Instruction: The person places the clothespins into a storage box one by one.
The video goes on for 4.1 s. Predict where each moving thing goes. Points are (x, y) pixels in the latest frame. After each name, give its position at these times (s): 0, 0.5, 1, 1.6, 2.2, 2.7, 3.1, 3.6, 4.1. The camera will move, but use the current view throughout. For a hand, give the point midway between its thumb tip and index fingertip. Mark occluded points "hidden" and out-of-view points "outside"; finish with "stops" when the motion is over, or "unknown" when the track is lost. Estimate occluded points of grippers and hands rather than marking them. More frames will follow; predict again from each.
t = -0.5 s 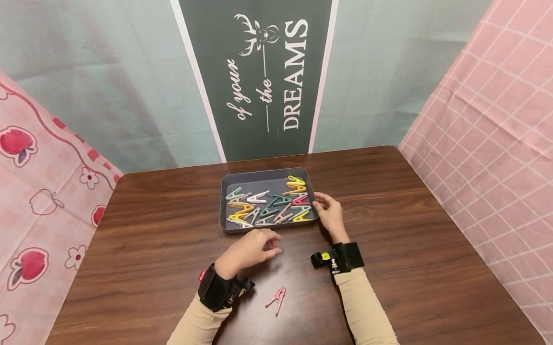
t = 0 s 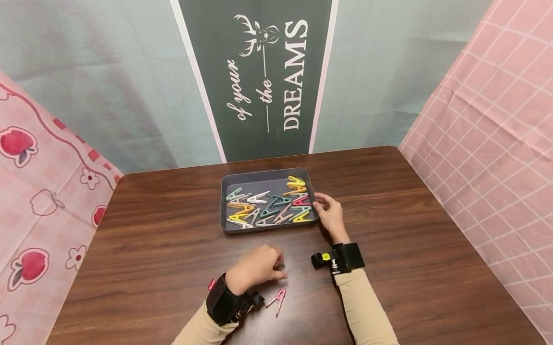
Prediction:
pink clothespin: (278, 300) (278, 300) (278, 300) (283, 275) (279, 273) (280, 273) (283, 266) (277, 235) (271, 212)
left hand: (288, 275) (287, 296) (285, 300) (283, 283) (278, 286) (277, 284) (281, 273) (280, 242) (274, 216)

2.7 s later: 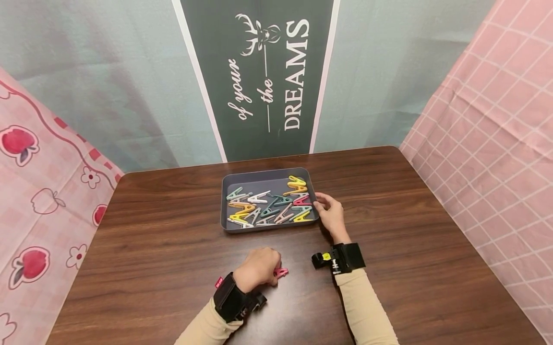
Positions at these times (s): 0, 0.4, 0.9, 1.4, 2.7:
pink clothespin: (281, 273) (283, 265) (278, 235) (272, 212) (267, 182)
left hand: (277, 284) (281, 273) (280, 242) (274, 215) (270, 184)

